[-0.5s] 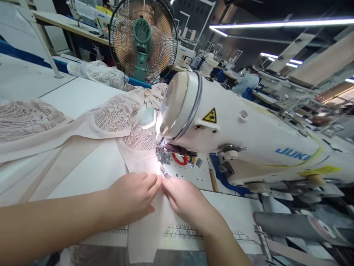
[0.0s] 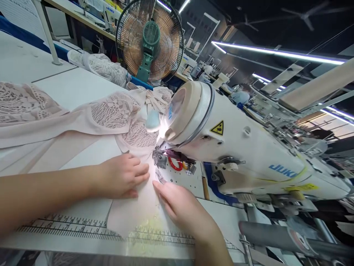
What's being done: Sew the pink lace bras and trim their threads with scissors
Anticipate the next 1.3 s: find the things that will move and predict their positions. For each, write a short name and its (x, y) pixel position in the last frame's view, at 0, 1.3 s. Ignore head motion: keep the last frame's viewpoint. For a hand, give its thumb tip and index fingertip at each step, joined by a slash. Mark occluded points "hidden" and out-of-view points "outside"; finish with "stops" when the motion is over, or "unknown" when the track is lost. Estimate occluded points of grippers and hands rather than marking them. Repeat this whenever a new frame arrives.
pink lace bra: (141, 154) (143, 144)
left hand: (138, 194)/(147, 178) (135, 191)/(148, 188)
right hand: (162, 195)/(153, 187) (164, 202)/(152, 185)

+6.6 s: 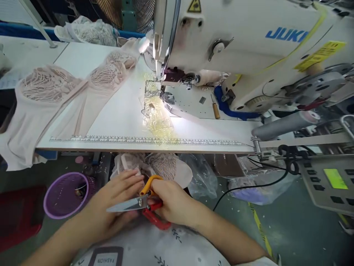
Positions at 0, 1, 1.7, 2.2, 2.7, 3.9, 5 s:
pink lace bra: (133, 177) (170, 183) (167, 180) (166, 179) (167, 178) (172, 179) (155, 184)
red and orange handled scissors: (144, 202) (183, 175) (193, 167) (188, 182) (189, 182) (190, 164) (216, 174)
left hand: (128, 205)/(140, 187) (165, 179)/(165, 178) (174, 166)/(170, 171) (174, 162)/(168, 168) (174, 163)/(169, 168) (170, 171)/(170, 174) (138, 176)/(137, 178)
right hand: (157, 202)/(159, 200) (182, 180)/(194, 176) (193, 190)/(191, 176) (193, 200)/(186, 191) (190, 196)/(189, 194) (176, 173)/(187, 170) unknown

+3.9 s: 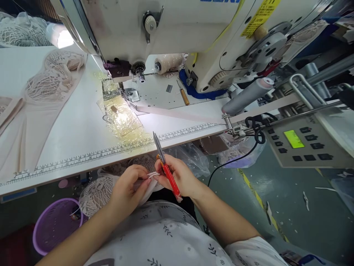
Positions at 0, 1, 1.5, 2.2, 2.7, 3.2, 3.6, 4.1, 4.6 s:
pink lace bra: (149, 188) (136, 196) (134, 204) (128, 209) (115, 208) (109, 214) (114, 219) (119, 213) (118, 212)
red and orange handled scissors: (165, 166) (192, 168) (205, 169) (134, 200) (146, 188) (151, 195) (157, 197) (145, 195) (132, 190)
left hand: (146, 179)/(147, 183) (115, 194)/(117, 196) (108, 208)/(108, 209) (127, 200)/(127, 206) (92, 214)/(99, 211) (81, 216)/(81, 219) (89, 220)/(91, 219) (101, 209)/(103, 214) (108, 203)/(110, 202)

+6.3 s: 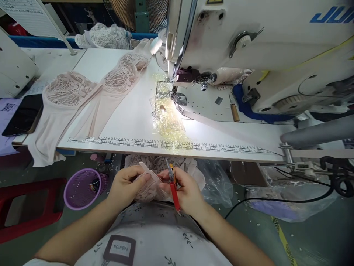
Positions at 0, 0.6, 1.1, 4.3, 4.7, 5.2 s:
pink lace bra: (149, 189) (148, 182) (147, 183) (119, 216) (138, 182) (138, 183)
red and orange handled scissors: (173, 185) (177, 187) (175, 188) (255, 232) (228, 201) (237, 211)
left hand: (148, 174)/(149, 181) (141, 169)/(137, 169) (137, 168)/(134, 167) unknown
right hand: (158, 186)/(167, 184) (168, 191)/(173, 187) (170, 193)/(180, 195) (223, 226)/(225, 232) (209, 198)/(210, 204) (214, 197)/(221, 205)

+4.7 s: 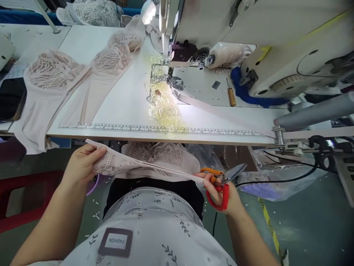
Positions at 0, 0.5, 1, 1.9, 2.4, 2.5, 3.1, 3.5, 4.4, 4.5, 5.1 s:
pink lace bra: (136, 168) (134, 166) (137, 195) (148, 182) (149, 182) (149, 182) (164, 180) (167, 179) (162, 180) stops
red and orange handled scissors: (221, 182) (229, 189) (226, 195) (183, 166) (183, 169) (183, 169) (187, 168) (188, 168) (189, 174) (189, 173) (188, 171)
right hand: (204, 180)/(204, 186) (208, 178)/(214, 185) (204, 192)/(208, 197) (177, 178)/(195, 170) (175, 182)/(196, 174) (175, 179)/(195, 173) (182, 173)/(196, 170) (183, 174)/(198, 171) (180, 188)/(203, 181) (181, 193)/(202, 181) (182, 193)/(201, 180)

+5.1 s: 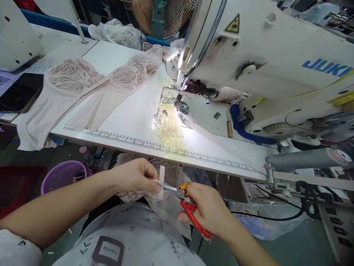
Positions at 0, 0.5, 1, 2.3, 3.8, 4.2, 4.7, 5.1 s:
pink lace bra: (158, 201) (156, 200) (160, 195) (156, 189) (147, 191) (143, 194) (152, 209) (158, 205)
red and orange handled scissors: (183, 194) (182, 198) (175, 187) (173, 185) (173, 199) (171, 204) (178, 190) (183, 190)
left hand: (160, 192)/(153, 193) (159, 191)/(154, 194) (156, 182)/(156, 187) (153, 176)/(152, 178) (141, 177)/(135, 178) (137, 173)/(134, 177) (146, 189)/(144, 190) (153, 187)/(150, 190)
right hand: (175, 218)/(194, 206) (173, 211)/(194, 208) (157, 191)/(166, 185) (156, 183)/(163, 182) (170, 198)/(169, 198) (169, 206)/(166, 206) (172, 200)/(188, 198) (176, 200)/(194, 199)

